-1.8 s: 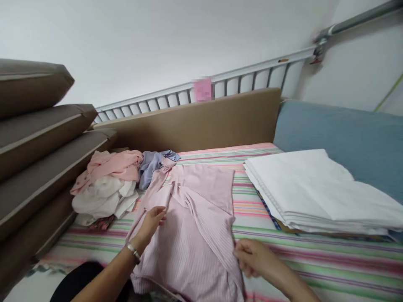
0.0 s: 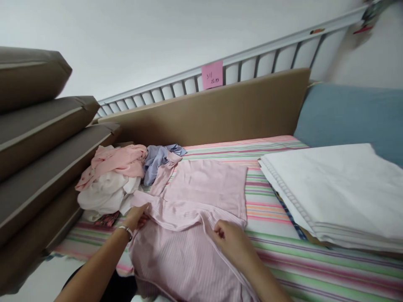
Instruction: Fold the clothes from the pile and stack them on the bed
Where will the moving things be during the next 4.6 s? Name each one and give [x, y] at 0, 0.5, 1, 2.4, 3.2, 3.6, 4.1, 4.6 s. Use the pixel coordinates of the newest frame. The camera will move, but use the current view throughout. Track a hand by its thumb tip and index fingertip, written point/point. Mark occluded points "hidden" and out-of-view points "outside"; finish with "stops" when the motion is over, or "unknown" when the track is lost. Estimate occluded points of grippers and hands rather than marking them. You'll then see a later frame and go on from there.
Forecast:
light pink ribbed shirt: [192, 226] [193, 226] [202, 214] [198, 217] [196, 203] [197, 214] [187, 218] [178, 206]
left hand: [150, 204]/[147, 214] [165, 163]/[164, 165] [205, 147]/[205, 147] [179, 178]/[182, 169] [241, 168]/[238, 169] [191, 193]/[192, 183] [142, 218]/[139, 218] [144, 219]/[148, 219]
right hand: [214, 234]/[216, 237] [216, 240]/[215, 243] [231, 217]/[227, 222] [229, 214]/[225, 207] [216, 229]/[216, 210] [216, 229]/[219, 211] [219, 230]/[221, 214] [178, 184]/[182, 182]

